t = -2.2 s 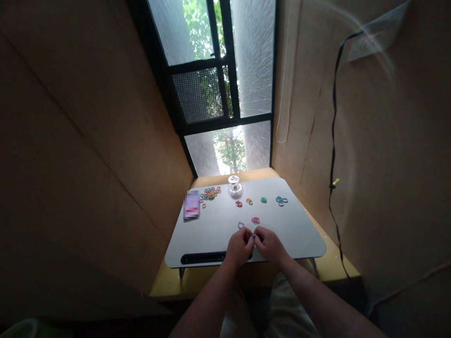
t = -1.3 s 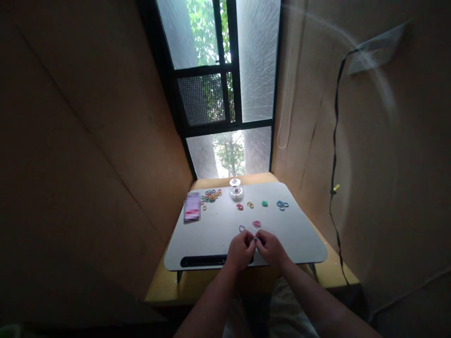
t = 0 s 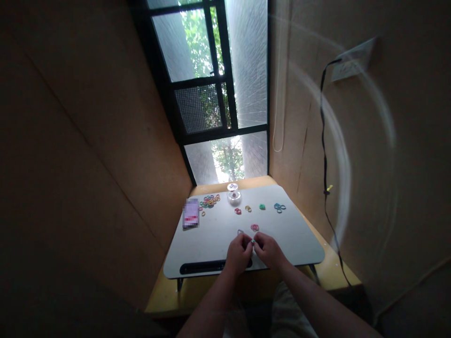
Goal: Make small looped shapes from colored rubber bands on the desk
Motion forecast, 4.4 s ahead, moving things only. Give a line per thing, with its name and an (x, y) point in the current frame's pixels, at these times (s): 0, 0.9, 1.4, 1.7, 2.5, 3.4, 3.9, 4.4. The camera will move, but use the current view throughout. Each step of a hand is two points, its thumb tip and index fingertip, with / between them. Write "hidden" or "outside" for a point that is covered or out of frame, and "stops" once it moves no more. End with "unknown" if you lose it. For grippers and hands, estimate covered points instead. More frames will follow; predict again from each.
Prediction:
left hand: (250, 243)/(250, 245) (252, 250)/(253, 251) (253, 247)/(253, 248) (252, 240)/(251, 242) (252, 243)/(251, 244) (252, 241)/(253, 235) (252, 239)/(250, 241) (251, 240)/(248, 242)

